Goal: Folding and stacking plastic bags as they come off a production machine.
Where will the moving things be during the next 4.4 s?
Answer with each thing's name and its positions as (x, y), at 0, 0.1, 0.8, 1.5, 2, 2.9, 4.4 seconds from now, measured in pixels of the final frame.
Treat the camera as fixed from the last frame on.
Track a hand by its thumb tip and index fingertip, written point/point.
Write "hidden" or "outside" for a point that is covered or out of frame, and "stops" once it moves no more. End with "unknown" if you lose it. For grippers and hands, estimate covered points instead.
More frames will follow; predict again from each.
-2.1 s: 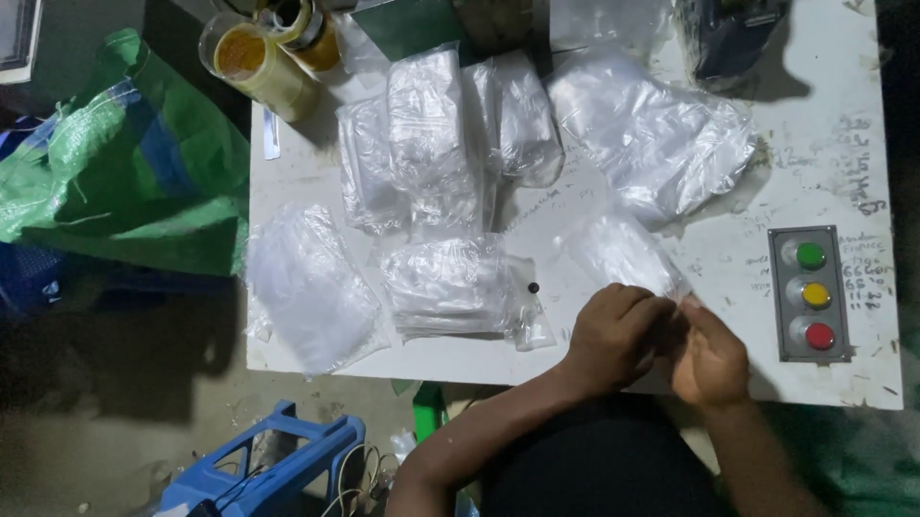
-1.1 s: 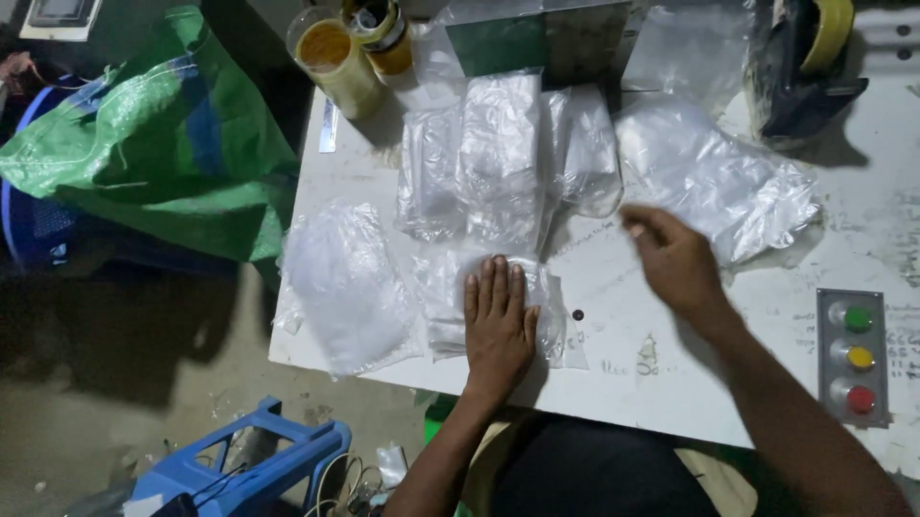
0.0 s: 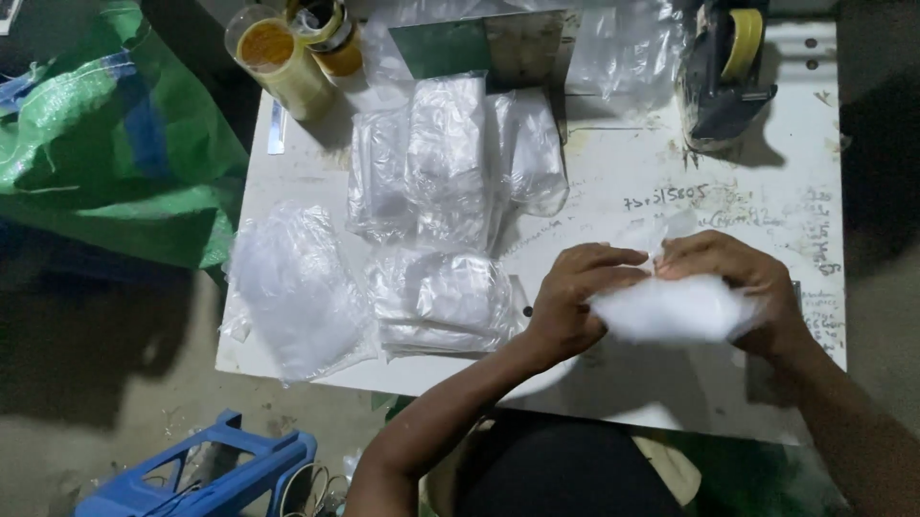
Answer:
bundle of clear plastic bags: (670, 294) (653, 299) (620, 297) (621, 322) (637, 308) (821, 371) (667, 314)
single clear plastic bag: hidden hidden hidden hidden (290, 292) (627, 327) (656, 299)
left hand: (617, 304)/(645, 275) (631, 310)/(636, 289) (578, 302)/(566, 267) (611, 318)/(600, 315) (311, 324)/(289, 330) (586, 290)/(607, 308) (618, 323)/(615, 307)
right hand: (685, 328)/(668, 275) (664, 323)/(650, 300) (603, 352)/(589, 320) (612, 345)/(625, 315) (601, 325)/(614, 317) (789, 438)/(789, 399) (678, 310)/(675, 308)

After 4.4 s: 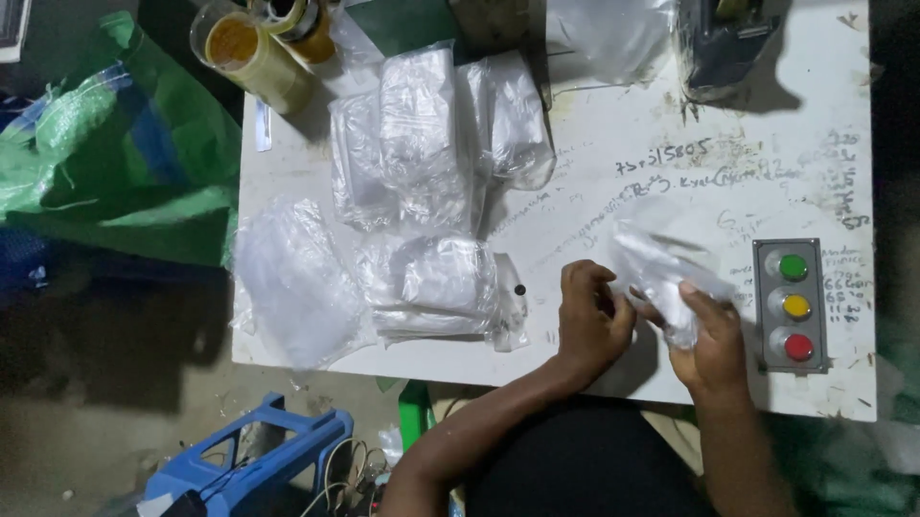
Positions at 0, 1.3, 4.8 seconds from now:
bundle of clear plastic bags: (668, 280) (615, 270) (429, 252)
single clear plastic bag: (654, 266) (615, 270) hidden
left hand: (615, 294)/(609, 278) (626, 274)/(633, 224) unknown
right hand: (679, 275)/(676, 273) (699, 276)/(651, 267) (607, 226)/(605, 213)

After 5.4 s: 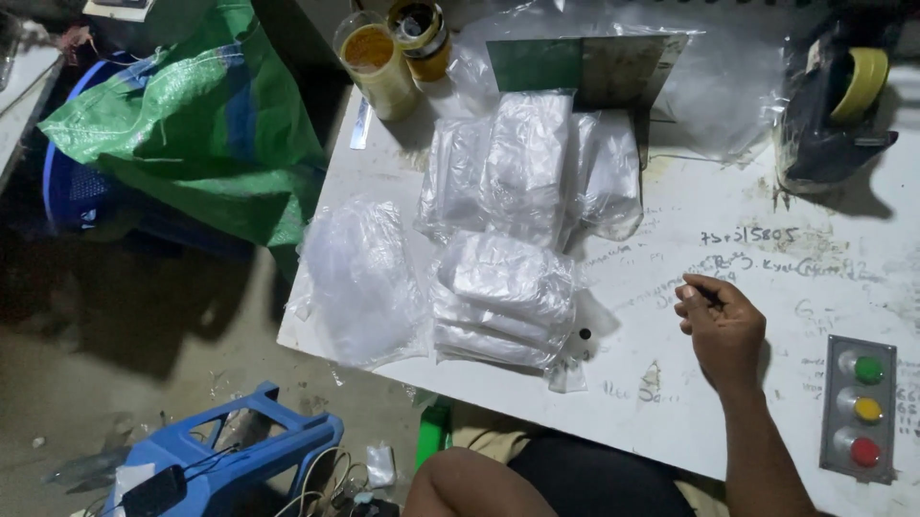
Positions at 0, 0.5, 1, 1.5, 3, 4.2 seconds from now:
right hand: (689, 289)/(687, 278) (693, 289)/(691, 277) (782, 190)/(773, 189) (749, 221)/(749, 211) (748, 223)/(750, 212) (802, 201)/(791, 185)

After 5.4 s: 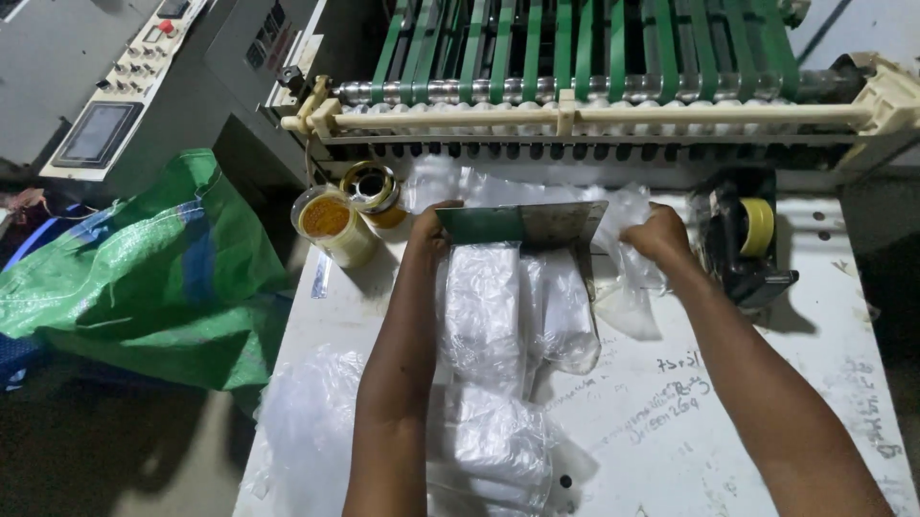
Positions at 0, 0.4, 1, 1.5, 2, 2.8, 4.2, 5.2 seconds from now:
bundle of clear plastic bags: (453, 190) (359, 187) (644, 511) (660, 465) (633, 495) (650, 513) (779, 510) outside
bundle of clear plastic bags: (627, 251) (661, 319) (697, 362) stops
single clear plastic bag: hidden hidden hidden hidden hidden hidden outside (651, 503)
left hand: (464, 194)/(462, 204) (392, 193)/(355, 214) (630, 508)/(632, 463) (664, 479)/(652, 451) outside/(602, 497) outside/(632, 487) outside/(595, 513) (608, 504)/(603, 497)
right hand: (618, 242)/(633, 221) (666, 333)/(650, 318) (663, 498)/(654, 459) (670, 469)/(674, 455) outside/(668, 500) (653, 516)/(646, 497) (782, 512)/outside outside

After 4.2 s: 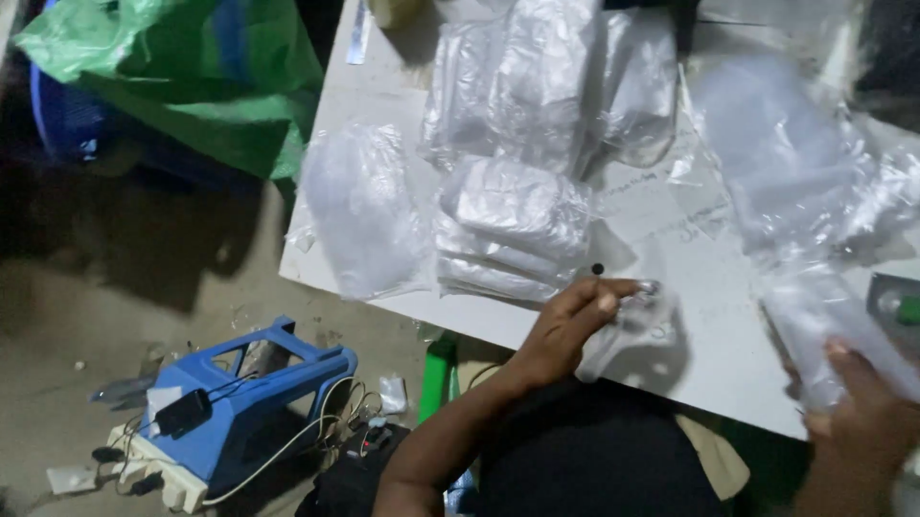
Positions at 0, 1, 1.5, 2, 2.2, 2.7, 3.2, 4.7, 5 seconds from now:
bundle of clear plastic bags: (831, 333) (818, 359) (711, 340) (743, 308) (709, 253) (690, 275) (677, 321) (527, 209) (527, 209)
bundle of clear plastic bags: (798, 165) (798, 165) (798, 165) (798, 165) (798, 165) (798, 165) (798, 165) (778, 166) (774, 202)
single clear plastic bag: (632, 330) (691, 305) (671, 293) (737, 289) (708, 236) (690, 275) (678, 321) hidden hidden
left hand: (611, 300)/(634, 296) (644, 301)/(640, 296) (646, 316)/(652, 309) (687, 284)/(694, 284) (755, 333)/(754, 320) (723, 345)/(734, 331) (697, 297)/(716, 266) (703, 168)/(665, 199) (756, 178)/(706, 177)
right hand: (832, 336)/(871, 348) (809, 377)/(824, 362) (757, 351)/(739, 333) (758, 313)/(765, 287) (733, 315)/(720, 313) (735, 329)/(712, 327) (714, 308)/(677, 296) (835, 98)/(867, 122) (764, 201)/(781, 181)

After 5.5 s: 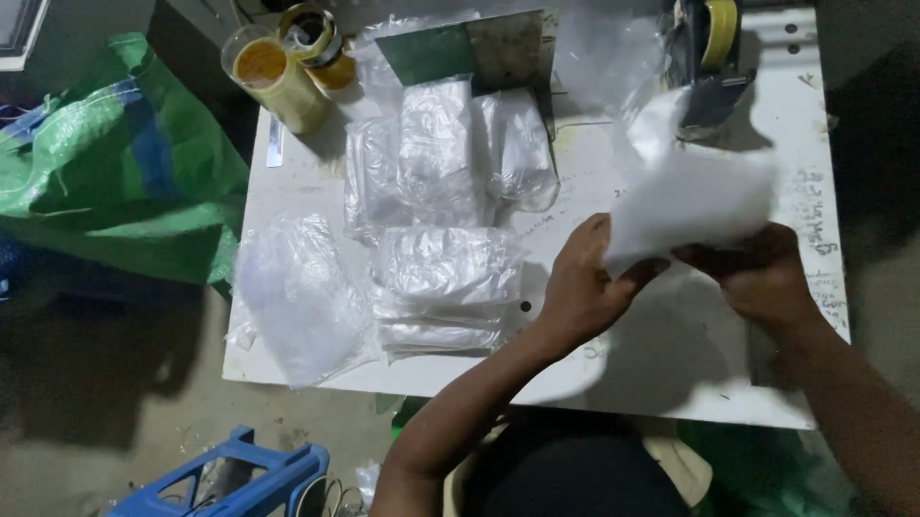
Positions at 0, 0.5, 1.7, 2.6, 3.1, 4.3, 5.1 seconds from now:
bundle of clear plastic bags: (690, 194) (620, 277) (625, 328) (663, 321) (765, 351) (685, 317) (710, 262)
single clear plastic bag: hidden hidden (287, 303) (407, 296) (653, 323) (672, 288) (708, 263)
left hand: (659, 266)/(636, 220) (592, 321)/(591, 314) (588, 332)/(571, 291) (407, 347)/(419, 342) (588, 269)/(633, 304) (631, 311)/(658, 288) (683, 338)/(683, 337)
right hand: (682, 254)/(696, 233) (649, 326)/(657, 326) (619, 333)/(619, 311) (661, 361)/(669, 326) (754, 360)/(768, 336) (676, 315)/(673, 294) (724, 298)/(695, 297)

